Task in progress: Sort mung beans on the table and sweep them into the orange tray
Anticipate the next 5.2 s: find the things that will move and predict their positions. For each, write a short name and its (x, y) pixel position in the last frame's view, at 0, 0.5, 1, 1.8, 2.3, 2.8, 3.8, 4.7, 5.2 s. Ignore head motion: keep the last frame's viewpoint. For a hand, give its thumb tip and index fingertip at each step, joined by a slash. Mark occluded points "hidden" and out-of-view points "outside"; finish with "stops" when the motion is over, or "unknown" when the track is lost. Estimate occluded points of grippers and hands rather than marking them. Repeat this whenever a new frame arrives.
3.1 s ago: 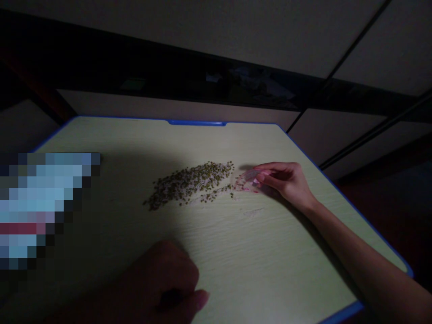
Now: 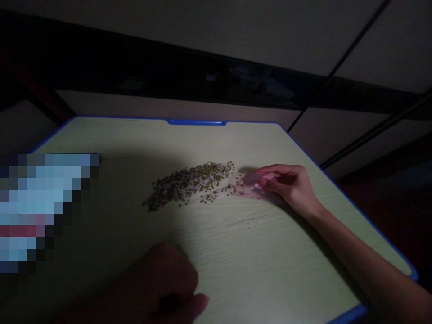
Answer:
clear pink plastic protractor: (251, 187) (250, 184) (250, 180) (247, 178) (243, 177) (249, 178) (251, 185) stops
right hand: (257, 181)/(253, 176) (258, 177)/(256, 171) (259, 177)/(257, 170) (255, 175)/(254, 169) (249, 176)/(247, 169) (256, 175)/(253, 168) (256, 178)/(251, 174) stops

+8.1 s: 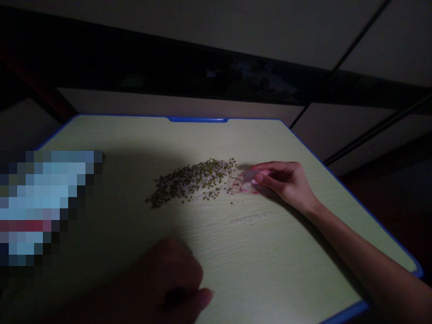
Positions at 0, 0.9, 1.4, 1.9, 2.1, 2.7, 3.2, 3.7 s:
clear pink plastic protractor: (246, 182) (249, 181) (245, 181) (244, 177) (243, 177) (247, 184) (251, 189) (253, 191)
right hand: (254, 177)/(248, 172) (255, 176)/(251, 171) (254, 178)/(250, 171) (253, 175)/(250, 167) (251, 176)/(248, 169) (254, 178)/(249, 173) (258, 182)/(252, 178) (259, 184)/(253, 180)

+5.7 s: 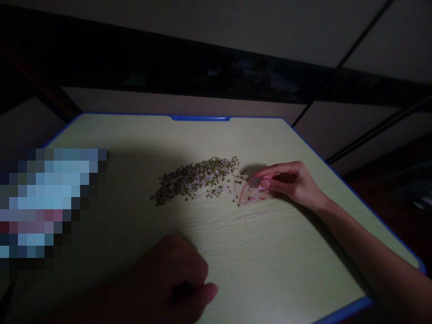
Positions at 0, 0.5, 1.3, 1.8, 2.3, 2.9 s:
clear pink plastic protractor: (253, 191) (253, 187) (256, 179) (251, 180) (249, 179) (246, 180)
left hand: (202, 285)/(180, 304) (203, 284)/(180, 303) (204, 287)/(179, 308) (215, 290)/(189, 303) (203, 283)/(180, 306) (202, 283)/(180, 302)
right hand: (259, 185)/(253, 180) (259, 181)/(253, 177) (262, 174)/(257, 168) (258, 175)/(253, 170) (257, 174)/(252, 169) (254, 176)/(250, 170)

